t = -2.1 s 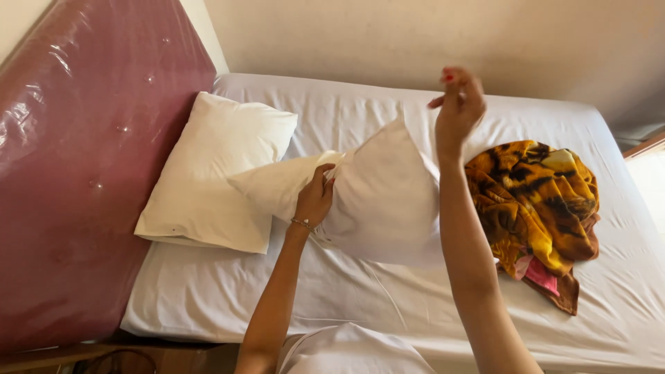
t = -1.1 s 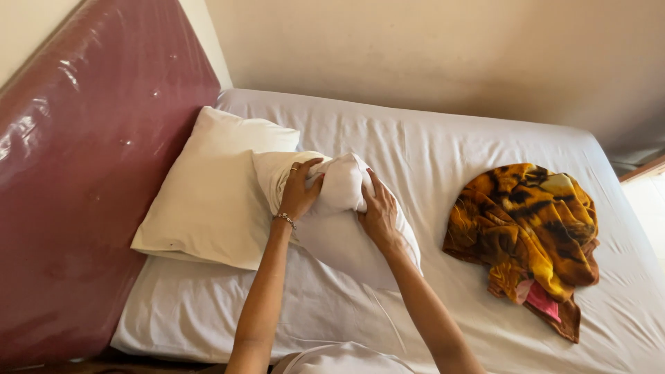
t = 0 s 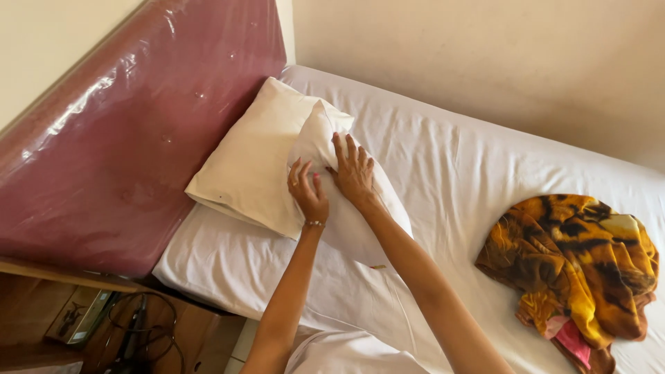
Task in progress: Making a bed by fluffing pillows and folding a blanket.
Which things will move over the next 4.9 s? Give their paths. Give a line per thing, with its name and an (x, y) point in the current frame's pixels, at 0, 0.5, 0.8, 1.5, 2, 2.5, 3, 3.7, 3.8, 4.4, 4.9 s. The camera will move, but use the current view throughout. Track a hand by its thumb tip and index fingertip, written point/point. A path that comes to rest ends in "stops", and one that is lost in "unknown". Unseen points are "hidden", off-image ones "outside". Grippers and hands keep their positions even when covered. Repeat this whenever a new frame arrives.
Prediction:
white pillow: (348, 213) (310, 257) (314, 240) (324, 242) (301, 227) (285, 235) (351, 244) (346, 236) (345, 235) (327, 234) (332, 230)
cream pillowcase: (322, 170) (336, 184) (343, 171) (354, 187) (339, 187) (338, 163) (326, 144) (343, 139) (342, 138) (324, 135) (329, 129)
left hand: (317, 176)/(310, 162) (293, 200)/(299, 172) (305, 173)/(319, 157) (317, 155)/(332, 145) (281, 149)/(295, 138) (348, 272)/(344, 225) (340, 240)/(327, 200) (266, 218)/(246, 177) (263, 221)/(242, 181) (323, 211)/(302, 178) (315, 216)/(296, 191)
right hand: (329, 170)/(335, 136) (328, 224)/(329, 212) (334, 207)/(334, 204) (342, 197)/(343, 195) (340, 243)/(343, 242) (359, 200)/(361, 194) (346, 208)/(343, 197) (362, 189)/(369, 182) (362, 184)/(372, 184) (339, 178)/(349, 170) (339, 170)/(343, 162)

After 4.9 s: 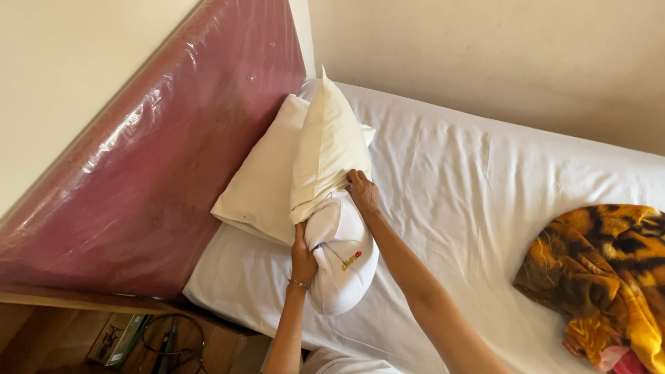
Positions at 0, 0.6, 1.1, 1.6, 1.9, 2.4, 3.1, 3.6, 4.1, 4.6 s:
white pillow: (340, 249) (349, 248) (361, 263) (381, 298) (383, 297) (380, 292) (372, 288) (368, 274) (351, 239) (339, 212)
cream pillowcase: (329, 145) (337, 146) (341, 164) (364, 207) (371, 205) (373, 206) (372, 210) (374, 205) (365, 193) (386, 188)
left hand: (321, 238)/(300, 213) (333, 237)/(313, 211) (337, 237)/(320, 206) (340, 236)/(327, 204) (342, 240)/(334, 210) (337, 240)/(337, 223) (331, 233)/(330, 220) (309, 214)/(300, 206) (409, 304)/(404, 256) (402, 262)/(393, 220)
right hand: (344, 186)/(347, 178) (371, 190)/(373, 181) (384, 203)/(381, 191) (364, 242)/(376, 224) (367, 232)/(364, 216) (368, 224)/(363, 218) (391, 238)/(387, 226) (420, 246)/(424, 241) (417, 209)/(415, 195) (408, 221)/(401, 205)

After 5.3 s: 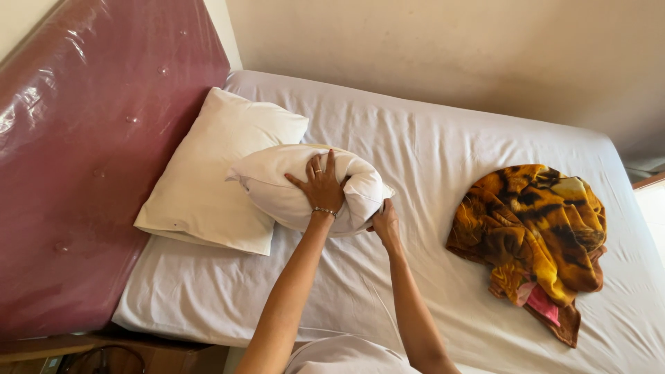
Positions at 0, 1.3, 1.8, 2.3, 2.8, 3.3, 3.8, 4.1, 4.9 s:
white pillow: (301, 189) (307, 204) (310, 207) (307, 207) (317, 215) (311, 217) (311, 221) (307, 210) (307, 246)
cream pillowcase: (338, 156) (353, 179) (332, 177) (351, 184) (362, 214) (358, 210) (362, 217) (365, 215) (317, 239)
left hand: (346, 186)/(336, 153) (357, 207)/(347, 185) (268, 177)/(259, 183) (262, 175)/(257, 182) (272, 181)/(265, 178) (254, 191)/(257, 186) (284, 247)/(279, 255) (289, 241)/(294, 248) (241, 266)/(252, 252)
right hand: (375, 210)/(376, 204) (354, 240)/(361, 183) (352, 220)/(341, 184) (331, 220)/(320, 184) (276, 240)/(271, 200) (281, 232)/(274, 198) (280, 228)/(276, 192) (280, 225)/(278, 185) (287, 272)/(275, 248)

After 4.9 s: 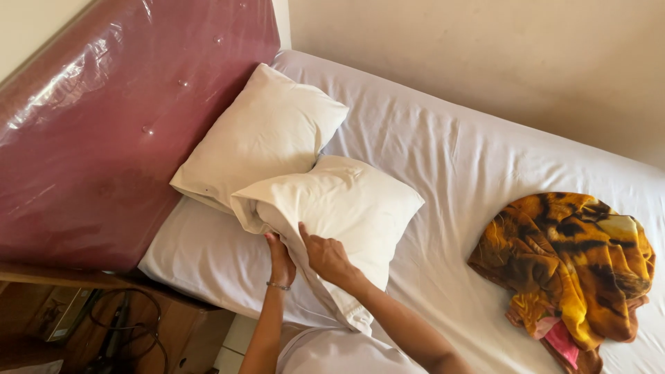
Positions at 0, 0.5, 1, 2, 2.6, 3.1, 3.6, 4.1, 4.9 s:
white pillow: (332, 229) (328, 238) (342, 233) (342, 233) (342, 233) (342, 233) (349, 242) (355, 249) (344, 236)
cream pillowcase: (343, 223) (328, 238) (342, 233) (342, 233) (342, 233) (342, 233) (349, 242) (355, 249) (344, 236)
left hand: (271, 233)/(282, 222) (253, 277)/(267, 284) (292, 230)/(282, 218) (309, 243)/(292, 228) (315, 228)/(298, 211) (309, 215)/(293, 201) (286, 205)/(282, 217) (289, 219)/(283, 218) (301, 213)/(298, 217)
right hand: (313, 247)/(305, 222) (286, 272)/(280, 256) (304, 220)/(312, 199) (357, 191)/(371, 177) (328, 279)/(332, 260) (354, 226)/(367, 215) (370, 269)/(377, 278) (393, 278)/(394, 288) (375, 278)/(363, 277)

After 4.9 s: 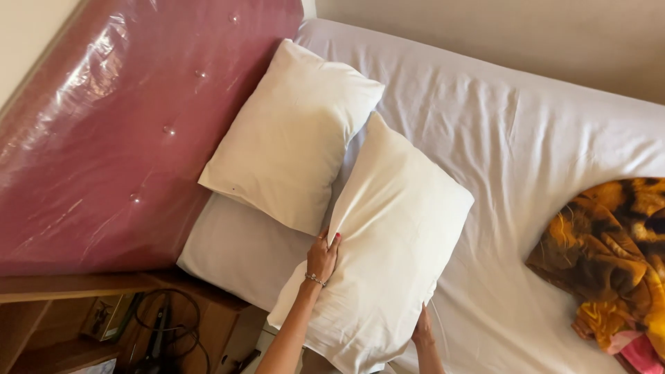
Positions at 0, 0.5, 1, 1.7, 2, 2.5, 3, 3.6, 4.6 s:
white pillow: (382, 244) (333, 177) (296, 105) (282, 120) (284, 121) (269, 119) (272, 119) (294, 122) (288, 116)
cream pillowcase: (382, 244) (333, 177) (296, 105) (282, 120) (284, 121) (269, 119) (272, 119) (294, 122) (288, 116)
left hand: (337, 233)/(334, 235) (259, 173)/(262, 187) (225, 95)/(224, 110) (278, 125)/(256, 108) (284, 135)/(266, 114) (274, 143)/(256, 123) (223, 153)/(196, 155) (245, 170)/(238, 175) (298, 147)/(281, 129)
right hand: (418, 294)/(404, 290) (370, 229)/(365, 225) (332, 153)/(332, 154) (325, 143)/(332, 149) (325, 161)/(329, 171) (284, 123)/(300, 106) (318, 123)/(327, 139) (345, 129)/(347, 137) (284, 122)/(296, 100)

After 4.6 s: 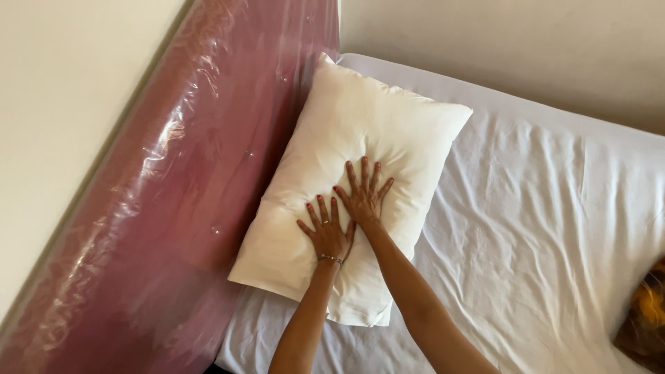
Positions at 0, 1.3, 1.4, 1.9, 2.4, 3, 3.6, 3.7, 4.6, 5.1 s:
white pillow: (348, 187) (338, 207) stops
cream pillowcase: (348, 187) (338, 207) stops
left hand: (354, 220)/(332, 196) (338, 258)/(310, 241) (331, 281)/(290, 280) (319, 325)/(315, 316) (310, 332)/(304, 332) (325, 370)/(313, 341) outside/(369, 369) outside/(371, 371) outside outside
right hand: (335, 188)/(350, 160) (362, 294)/(378, 280) (358, 300)/(371, 291) (363, 339)/(361, 336) (362, 346)/(364, 345) outside (394, 330)/(407, 310) (385, 361)/(393, 336) outside outside

